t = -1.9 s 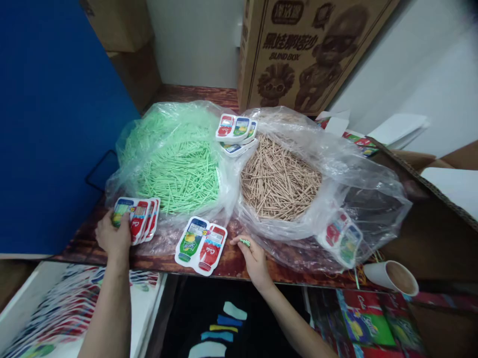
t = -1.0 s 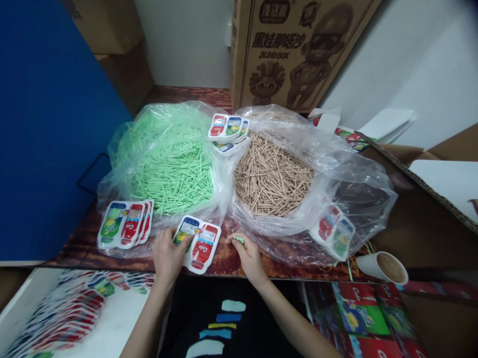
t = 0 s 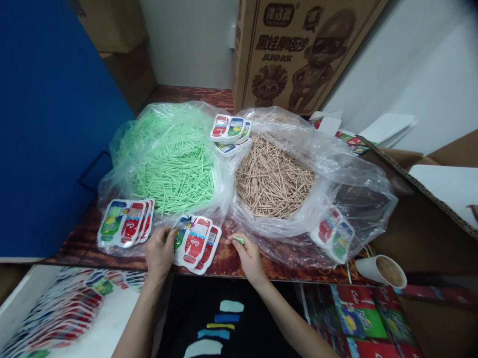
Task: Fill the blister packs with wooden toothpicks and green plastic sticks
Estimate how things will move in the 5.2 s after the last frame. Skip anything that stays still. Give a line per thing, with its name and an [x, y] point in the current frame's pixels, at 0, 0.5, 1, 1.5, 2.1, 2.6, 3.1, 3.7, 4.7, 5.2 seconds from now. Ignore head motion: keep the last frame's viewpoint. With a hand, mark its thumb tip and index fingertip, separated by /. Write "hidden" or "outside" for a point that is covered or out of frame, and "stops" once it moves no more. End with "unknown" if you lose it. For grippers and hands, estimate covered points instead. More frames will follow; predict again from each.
green and red soda-print pack: [191, 241] [188, 237] [201, 246] [209, 246] [222, 252] [225, 256] [232, 261] [238, 250] [237, 272] [235, 256]
bunch of green plastic sticks: [238, 240] [225, 217] [212, 175] [236, 212] [252, 221] [252, 224] [249, 213] [232, 227] hidden hidden
left hand: [175, 229]/[174, 232] [171, 228]/[172, 229] [185, 236]/[186, 241] [195, 233]/[195, 237] [208, 235]/[209, 240] [213, 239]/[215, 242] [218, 241]/[221, 245] [220, 235]/[224, 233] [233, 267]/[232, 259] [239, 256]/[235, 246]
right hand: [234, 240]/[228, 241] [222, 220]/[216, 215] [206, 175]/[205, 178] [230, 214]/[224, 214] [243, 222]/[236, 222] [243, 224]/[236, 224] [249, 203]/[250, 203] [239, 227]/[234, 208] [240, 247]/[225, 234] [239, 238]/[254, 251]

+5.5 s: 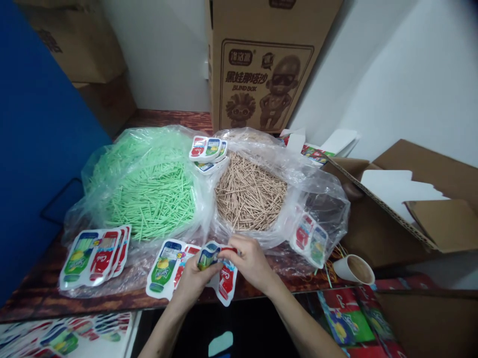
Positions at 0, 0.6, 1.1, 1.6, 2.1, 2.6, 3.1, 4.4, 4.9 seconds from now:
green and red soda-print pack: [217, 271] [210, 270] [204, 270] [204, 271] [204, 274] [211, 266] [190, 249] [181, 260] [182, 260]
bunch of wooden toothpicks: hidden hidden hidden [259, 186] [264, 183] [241, 217] [211, 263] [224, 265] [224, 265]
left hand: [223, 265]/[219, 266] [214, 263]/[211, 267] [209, 265]/[207, 267] [209, 266]/[209, 265] [209, 269]/[208, 270] [215, 266]/[217, 253] [199, 244]/[199, 241] [188, 255]/[185, 251] [189, 257]/[186, 254]
right hand: [218, 249]/[235, 262] [252, 202]/[259, 199] [256, 192]/[255, 197] [253, 186]/[259, 188] [263, 185]/[265, 187] [204, 272]/[208, 280] [206, 273]/[209, 278] [219, 266]/[212, 269] [219, 265]/[213, 268]

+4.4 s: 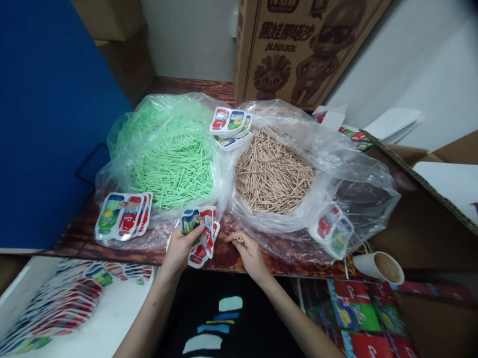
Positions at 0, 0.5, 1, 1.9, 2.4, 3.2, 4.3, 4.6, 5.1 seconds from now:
green and red soda-print pack: [198, 230] [199, 230] [199, 235] [221, 244] [222, 246] [218, 235] [114, 215] [106, 216] [106, 216]
bunch of wooden toothpicks: [239, 241] [238, 240] [255, 201] [241, 205] [245, 215] [226, 226] hidden hidden hidden
left hand: [206, 226]/[202, 222] [206, 228]/[202, 225] [206, 231]/[203, 229] [224, 239]/[218, 245] [225, 240]/[224, 243] [217, 234]/[217, 237] [103, 208]/[90, 199] [148, 228]/[140, 216] [156, 231]/[150, 221]
right hand: [234, 240]/[227, 242] [234, 239]/[228, 241] [256, 205]/[252, 210] [240, 196]/[241, 197] [244, 205]/[244, 206] [233, 229]/[227, 230] [210, 233]/[208, 237] [201, 180]/[197, 177] [203, 178]/[206, 173]

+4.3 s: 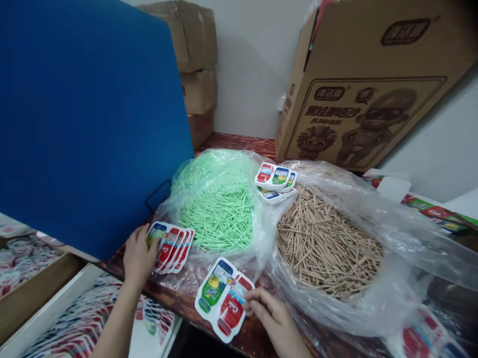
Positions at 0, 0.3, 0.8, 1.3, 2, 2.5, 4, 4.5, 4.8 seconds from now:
bunch of green plastic sticks: hidden hidden hidden hidden hidden [249, 208] hidden hidden [240, 222]
left hand: [156, 237]/[150, 226] [188, 269]/[185, 255] [192, 275]/[190, 262] [193, 275]/[190, 263] [193, 274]/[192, 265] stops
right hand: [251, 301]/[245, 305] [244, 231]/[240, 226] [243, 227]/[246, 222] unknown

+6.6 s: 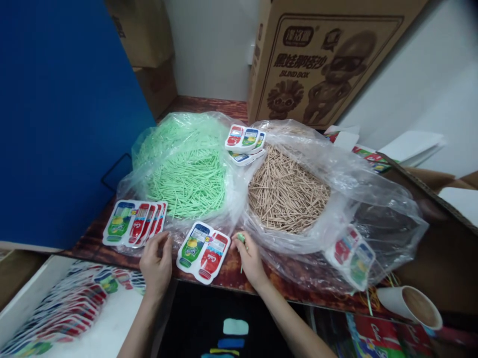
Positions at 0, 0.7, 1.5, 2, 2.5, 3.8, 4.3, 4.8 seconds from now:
green and red soda-print pack: [203, 252] [203, 252] [205, 252] [199, 248] [196, 245] [236, 274] [243, 262] [244, 261]
bunch of green plastic sticks: [241, 245] [239, 242] [246, 247] [245, 250] [245, 249] [253, 229] [240, 235] hidden
left hand: [170, 240]/[169, 235] [236, 262]/[233, 267] [192, 237]/[187, 241] [186, 236]/[183, 237] [181, 235]/[183, 235] [231, 249]/[231, 251] [229, 244]/[230, 243] [231, 247]/[229, 242]
right hand: [235, 239]/[233, 243] [233, 230]/[235, 230] [242, 248]/[236, 249] [241, 250]/[234, 250] [241, 250]/[234, 250] [256, 220]/[254, 222] [246, 236]/[240, 223] [247, 247]/[236, 242]

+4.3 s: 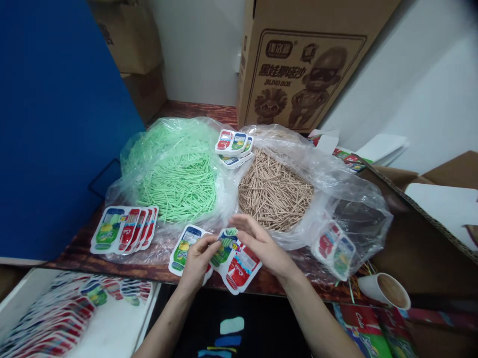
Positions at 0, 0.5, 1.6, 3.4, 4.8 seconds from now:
green and red soda-print pack: [235, 261] [235, 259] [235, 260] [222, 254] [227, 259]
left hand: [221, 243]/[222, 243] [222, 246]/[221, 242] [239, 260]/[235, 251] [227, 249]/[224, 249] [230, 253]/[229, 246]
right hand: [236, 235]/[230, 223] [237, 245]/[227, 241] [238, 243]/[247, 256] [283, 184]/[285, 190] [227, 267]/[231, 274]

